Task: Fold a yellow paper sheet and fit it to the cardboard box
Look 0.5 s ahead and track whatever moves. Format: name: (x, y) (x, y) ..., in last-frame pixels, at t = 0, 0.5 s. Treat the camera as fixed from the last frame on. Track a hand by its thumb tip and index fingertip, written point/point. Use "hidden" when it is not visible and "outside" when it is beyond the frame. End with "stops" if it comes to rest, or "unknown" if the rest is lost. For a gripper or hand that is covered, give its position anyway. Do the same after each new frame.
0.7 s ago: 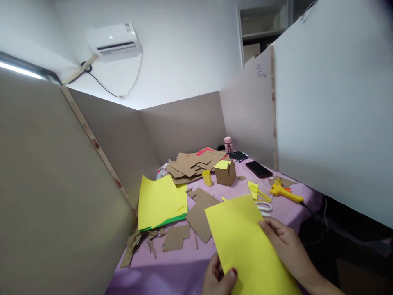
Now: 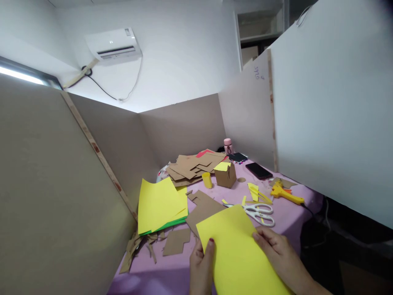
right hand: (251, 234)/(254, 249) (255, 230)/(251, 236)

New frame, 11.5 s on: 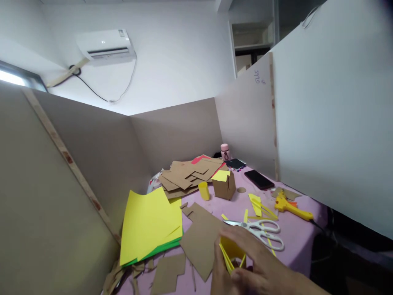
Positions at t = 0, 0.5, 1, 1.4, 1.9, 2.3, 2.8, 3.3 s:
yellow paper sheet: (232, 256) (216, 215) (207, 195) (219, 185) (223, 190) stops
cardboard box with yellow top: (223, 184) (223, 184) (222, 183) (227, 157) (218, 162) (215, 162) stops
right hand: (236, 277)/(223, 228) (229, 220)/(230, 197) (222, 187)/(236, 169) (228, 157)/(238, 144) (222, 165)/(227, 147) (220, 170)/(228, 150) (219, 172)/(228, 151) (217, 173)/(227, 153)

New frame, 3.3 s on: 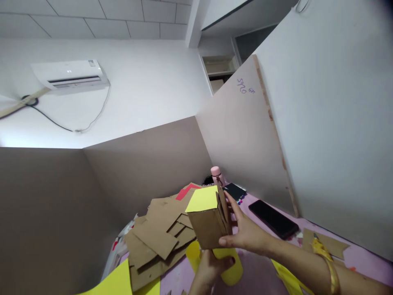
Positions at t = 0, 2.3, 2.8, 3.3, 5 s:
yellow paper sheet: (229, 266) (228, 270) (228, 274) (220, 255) hidden
left hand: (233, 259)/(225, 232) (234, 265)/(230, 235) (234, 264)/(225, 235) (235, 241)/(225, 229) unknown
right hand: (218, 245)/(225, 192) (222, 264)/(229, 211) (217, 255)/(218, 228) (219, 260)/(216, 232) (215, 244)/(227, 194)

